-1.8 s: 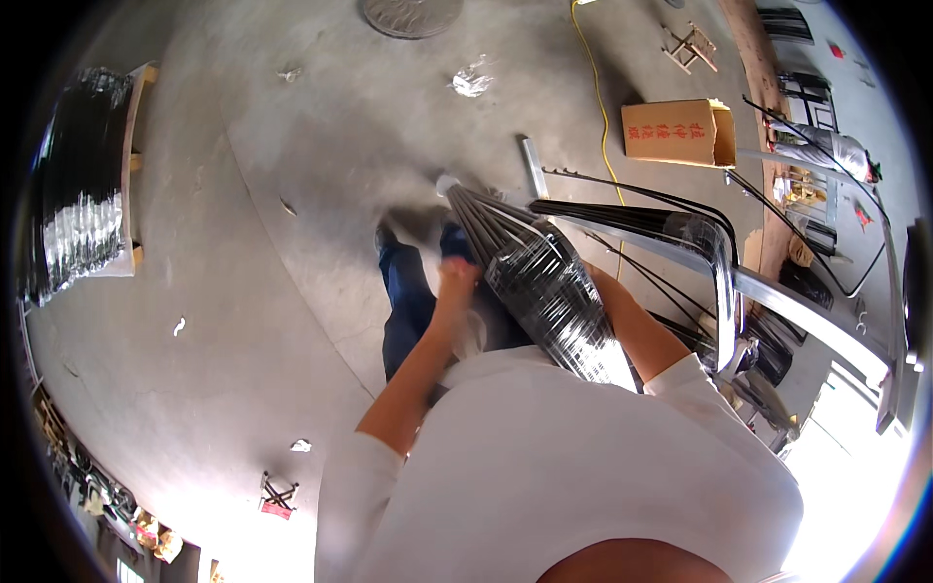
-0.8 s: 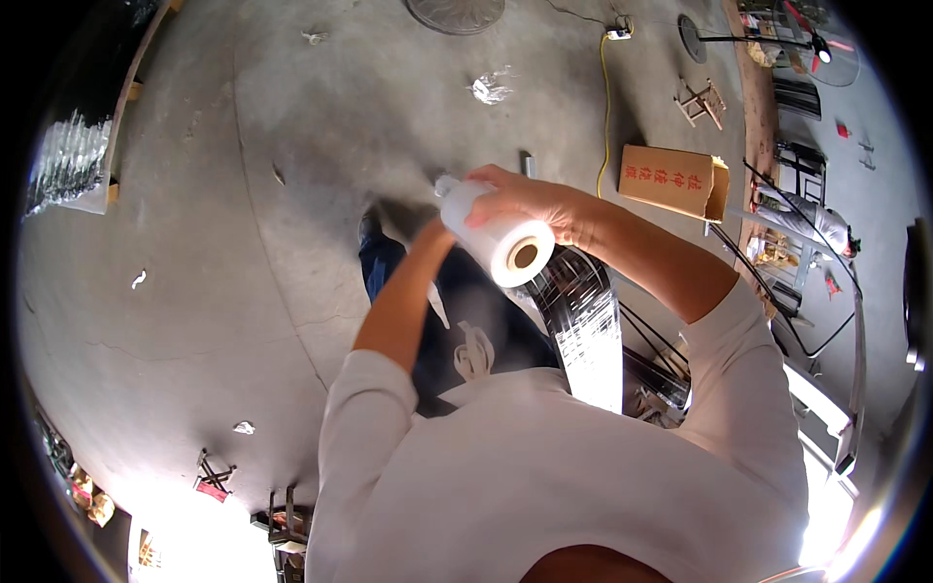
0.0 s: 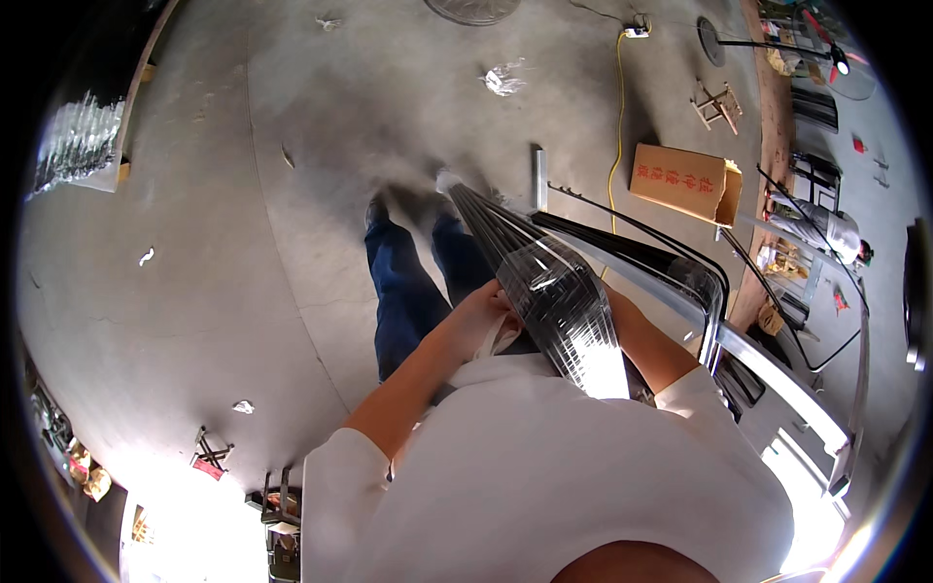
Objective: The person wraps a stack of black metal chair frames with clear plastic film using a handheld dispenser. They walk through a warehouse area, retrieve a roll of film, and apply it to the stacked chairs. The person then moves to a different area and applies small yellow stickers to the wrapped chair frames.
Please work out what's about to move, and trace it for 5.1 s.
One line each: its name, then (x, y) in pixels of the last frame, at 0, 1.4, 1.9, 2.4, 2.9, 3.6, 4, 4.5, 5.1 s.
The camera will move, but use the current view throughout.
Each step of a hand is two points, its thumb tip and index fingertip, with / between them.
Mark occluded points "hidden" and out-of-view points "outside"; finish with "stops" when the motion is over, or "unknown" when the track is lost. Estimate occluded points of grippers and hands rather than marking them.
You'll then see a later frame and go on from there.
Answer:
roll of clear stretch film: hidden (457, 313) (476, 259) (491, 121) (428, 220) (544, 171) (660, 250) (679, 263) (628, 260)
film-wrapped bundle of black chair frames: (561, 309) (556, 322) (568, 317) (570, 313) (596, 313) (602, 319) (624, 353) (636, 344) (647, 348)
left hand: (505, 279)/(523, 290) (420, 301)/(465, 284) (434, 252)/(471, 237) (466, 106)/(478, 101) (387, 208)/(423, 186) (530, 142)/(556, 153) (673, 209)/(679, 235) (693, 235)/(696, 253) (654, 230)/(649, 250)
right hand: (557, 276)/(540, 276) (515, 263)/(501, 255) (527, 246)/(508, 237) (532, 244)/(519, 230) (582, 273)/(577, 254) (644, 352)/(626, 371) (649, 390)/(628, 409) (657, 378)/(639, 390) (687, 476)/(697, 467)

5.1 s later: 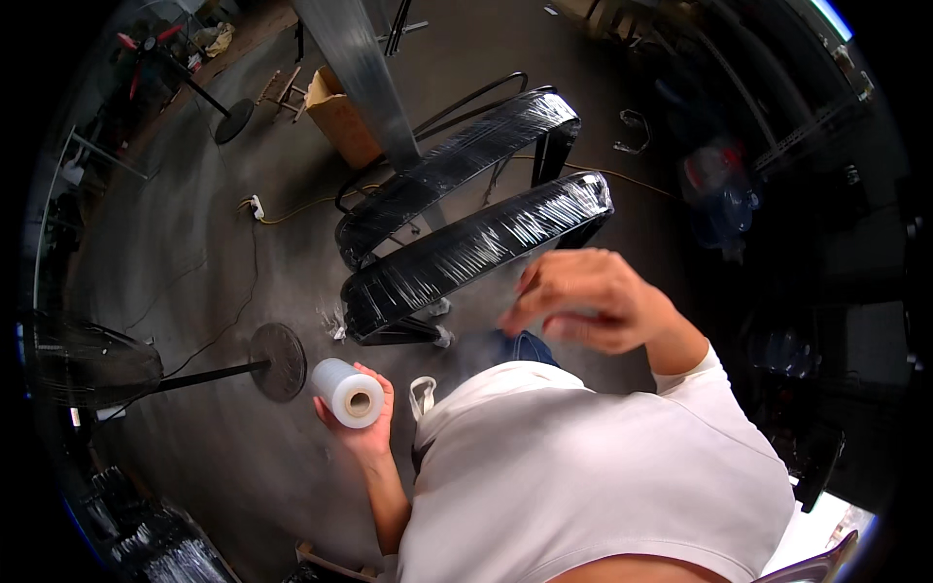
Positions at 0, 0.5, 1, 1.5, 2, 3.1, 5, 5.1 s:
roll of clear stretch film: (348, 394) (423, 375) (524, 300) (572, 317) (571, 312) (670, 226) (665, 100) (668, 104)
left hand: (313, 395)/(337, 366) (380, 369)/(420, 349) (497, 287)/(531, 272) (543, 315)/(567, 291) (540, 315)/(565, 288) (650, 198)/(678, 208) (656, 93)/(655, 104) (658, 98)/(657, 109)
right hand: (547, 319)/(517, 314) outside (624, 228)/(588, 204) (587, 155)/(554, 167) (565, 172)/(556, 174) (710, 268)/(693, 266) (693, 82)/(685, 81) (691, 81)/(683, 80)

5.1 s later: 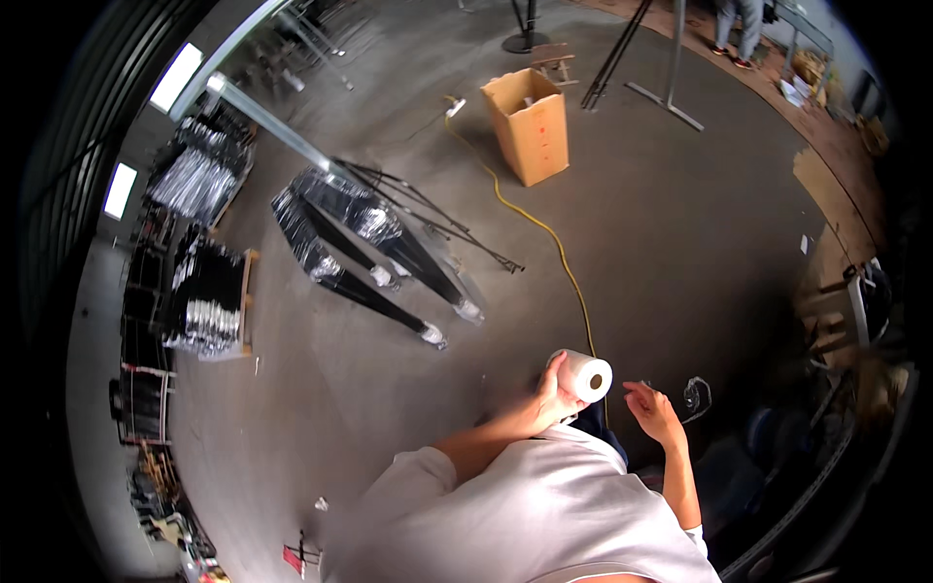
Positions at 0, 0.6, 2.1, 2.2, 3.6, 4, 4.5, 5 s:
roll of clear stretch film: (583, 376) (482, 384) (777, 482) (799, 474) hidden hidden hidden hidden
roll of round blue stickers: hidden hidden hidden hidden hidden (802, 566) (740, 475) (623, 321)
left hand: (563, 352)/(577, 367) (464, 377)/(486, 371) (784, 471)/(771, 476) (803, 468)/(796, 467) unknown
right hand: (628, 399)/(626, 386) (532, 394)/(526, 385) (750, 473)/(755, 508) (776, 469)/(772, 494) unknown

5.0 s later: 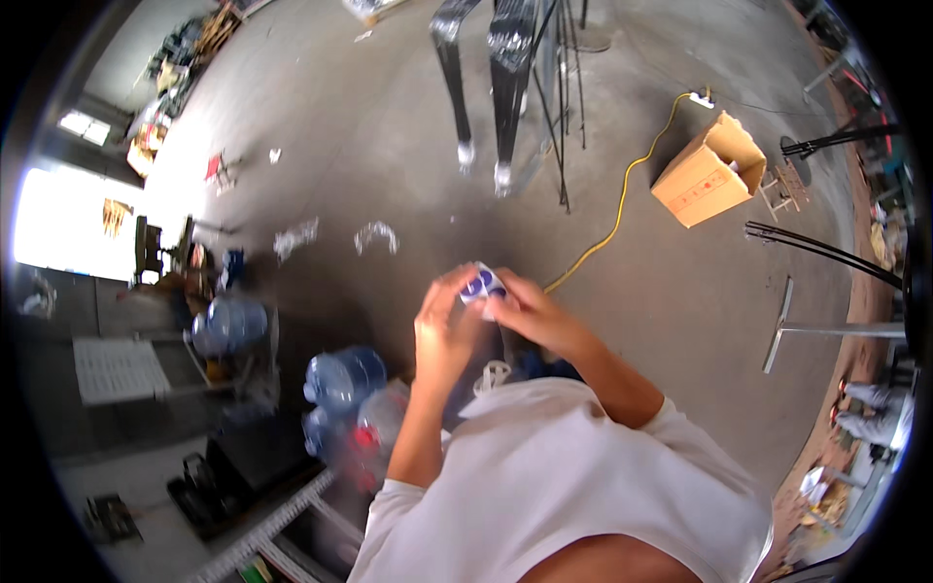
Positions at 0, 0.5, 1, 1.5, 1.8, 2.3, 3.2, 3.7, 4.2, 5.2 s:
roll of round blue stickers: (481, 287) (496, 106) (526, 44) (545, 22) (507, 5) outside (477, 14) (482, 20) (513, 36) (531, 65)
left hand: (478, 303)/(472, 274) (478, 118)/(480, 99) outside (513, 19)/(515, 13) (499, 9)/outside outside (478, 7)/outside (493, 9)/outside (533, 26)/(536, 9) (499, 38)/(510, 33)
right hand: (481, 301)/(476, 290) (484, 113)/(481, 114) (515, 51)/(518, 47) (534, 26)/(537, 23) (499, 20)/(498, 4) (465, 4)/outside (465, 17)/(469, 15) (473, 22)/(477, 22) (503, 38)/(507, 35) (525, 65)/(528, 66)

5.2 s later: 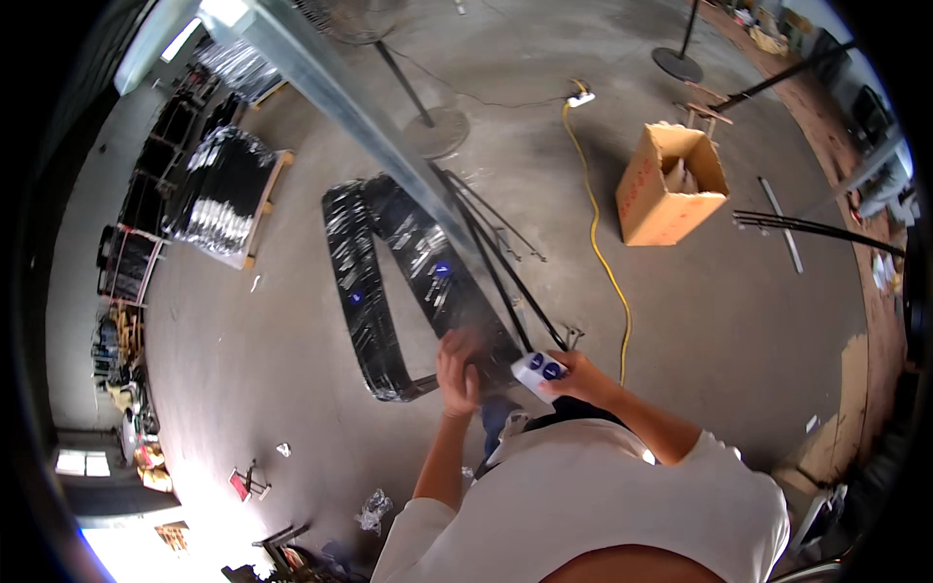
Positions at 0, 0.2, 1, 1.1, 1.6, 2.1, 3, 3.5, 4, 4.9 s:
roll of round blue stickers: (539, 373) (526, 361) (491, 349) (460, 351) (310, 452) (265, 398) (218, 297) (231, 230) (222, 164) (261, 81)
left hand: (473, 363)/(473, 337) (473, 363)/(476, 338) (455, 406)/(459, 383) (422, 431)/(423, 410) (356, 490)/(352, 480) (315, 421)/(319, 411) (221, 316)/(224, 310) (216, 257)/(219, 250) (216, 183)/(218, 175) (254, 81)/(273, 77)
right hand: (539, 387)/(533, 372) (526, 382)/(515, 357) (492, 368)/(487, 348) (463, 369)/(454, 348) (319, 462)/(314, 452) (266, 405)/(264, 397) (216, 290)/(220, 295) (230, 225)/(232, 231) (220, 160)/(224, 163) (256, 73)/(269, 73)

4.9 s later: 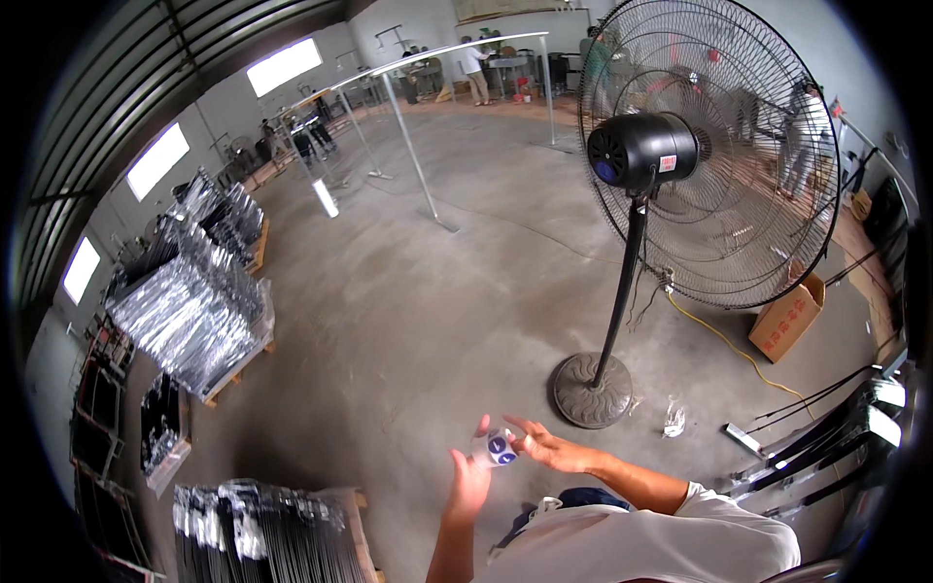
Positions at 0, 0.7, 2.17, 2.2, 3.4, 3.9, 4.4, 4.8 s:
roll of round blue stickers: (497, 447) (412, 294) (350, 204) (350, 202) (374, 170) (347, 233) (356, 311) (392, 382)
left hand: (452, 453)/(488, 426) (395, 298)/(408, 294) (339, 204)/(338, 207) (339, 201)/(338, 205) (371, 168)/(386, 174) (343, 246)/(350, 244) (350, 314)/(354, 319) (387, 377)/(393, 390)
right hand: (529, 436)/(506, 421) (427, 265)/(423, 297) (357, 192)/(351, 205) (356, 191)/(352, 204) (368, 165)/(384, 167) (331, 231)/(340, 229) (341, 303)/(359, 306) (385, 365)/(398, 371)

